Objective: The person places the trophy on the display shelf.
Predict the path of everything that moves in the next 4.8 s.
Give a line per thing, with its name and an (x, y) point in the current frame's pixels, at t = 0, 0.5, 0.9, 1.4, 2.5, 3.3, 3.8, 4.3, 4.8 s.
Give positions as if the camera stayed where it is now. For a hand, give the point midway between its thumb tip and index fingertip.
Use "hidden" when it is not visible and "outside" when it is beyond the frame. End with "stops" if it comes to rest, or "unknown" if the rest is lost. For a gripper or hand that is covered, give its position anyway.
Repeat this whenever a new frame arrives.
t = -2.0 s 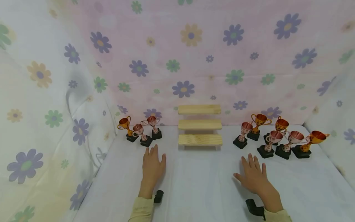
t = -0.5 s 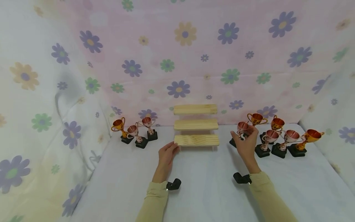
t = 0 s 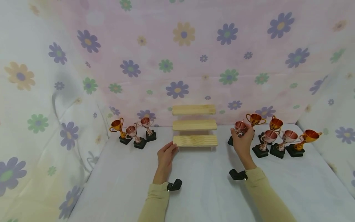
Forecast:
rose-gold trophy with black base: (237, 133) (235, 132) (233, 129) (226, 123) (201, 111) (183, 100) (180, 98) stops
right hand: (234, 126) (232, 124) (230, 122) (225, 116) (200, 102) (179, 91) (176, 88) (176, 89) (183, 95)

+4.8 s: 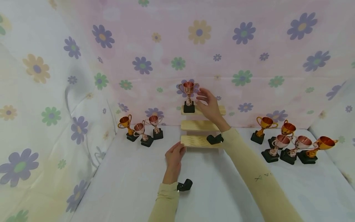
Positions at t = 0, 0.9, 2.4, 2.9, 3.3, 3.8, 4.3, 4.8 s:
rose-gold trophy with black base: (276, 148) (276, 148) (278, 146) (272, 145) (271, 144) (265, 142) (252, 138) (237, 126)
right hand: (194, 95) (267, 119) (272, 137) (270, 136) (270, 136) (263, 136) (253, 132) (238, 119)

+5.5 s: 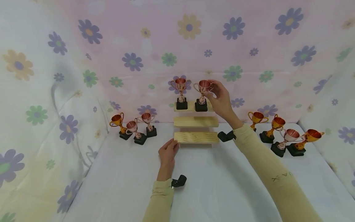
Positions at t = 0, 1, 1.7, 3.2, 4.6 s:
gold trophy with black base: (255, 123) (255, 123) (255, 123) (254, 125) (238, 128)
right hand: (203, 87) (195, 84) (203, 96) (253, 123) (234, 123)

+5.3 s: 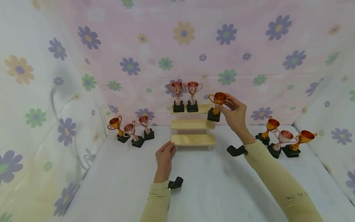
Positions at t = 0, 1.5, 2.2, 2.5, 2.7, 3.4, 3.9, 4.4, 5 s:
gold trophy with black base: (217, 107) (207, 97) stops
rose-gold trophy with black base: (280, 144) (280, 144) (280, 144) (280, 144) (280, 144) (280, 144) (279, 144) (275, 147) (251, 152)
right hand: (215, 100) (204, 89) (211, 98) (224, 109) (243, 115) (296, 137) (283, 138) (276, 140) (249, 148)

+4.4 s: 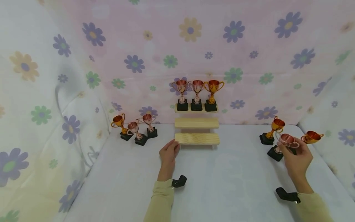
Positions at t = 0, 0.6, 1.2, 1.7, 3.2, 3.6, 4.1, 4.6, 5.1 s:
rose-gold trophy with black base: (281, 147) (256, 152) (216, 146) (194, 124) (182, 112) stops
right hand: (281, 139) (254, 148) (213, 142) (193, 118) (178, 109) (184, 116) (209, 130) (253, 143) (270, 143)

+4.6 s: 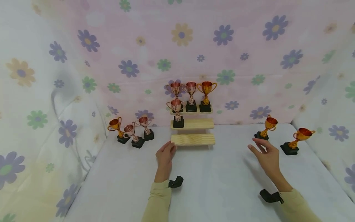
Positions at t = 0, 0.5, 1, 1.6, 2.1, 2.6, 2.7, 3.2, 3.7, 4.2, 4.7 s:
gold trophy with black base: (266, 130) (266, 130) (266, 130) (266, 130) (264, 130) (258, 131) (258, 131) (252, 132) (237, 135) (227, 136) (210, 126)
right hand: (247, 142) (263, 141) (268, 129) (265, 121) (263, 120) (257, 122) (256, 122) (249, 124) (236, 128) (225, 130) (210, 119)

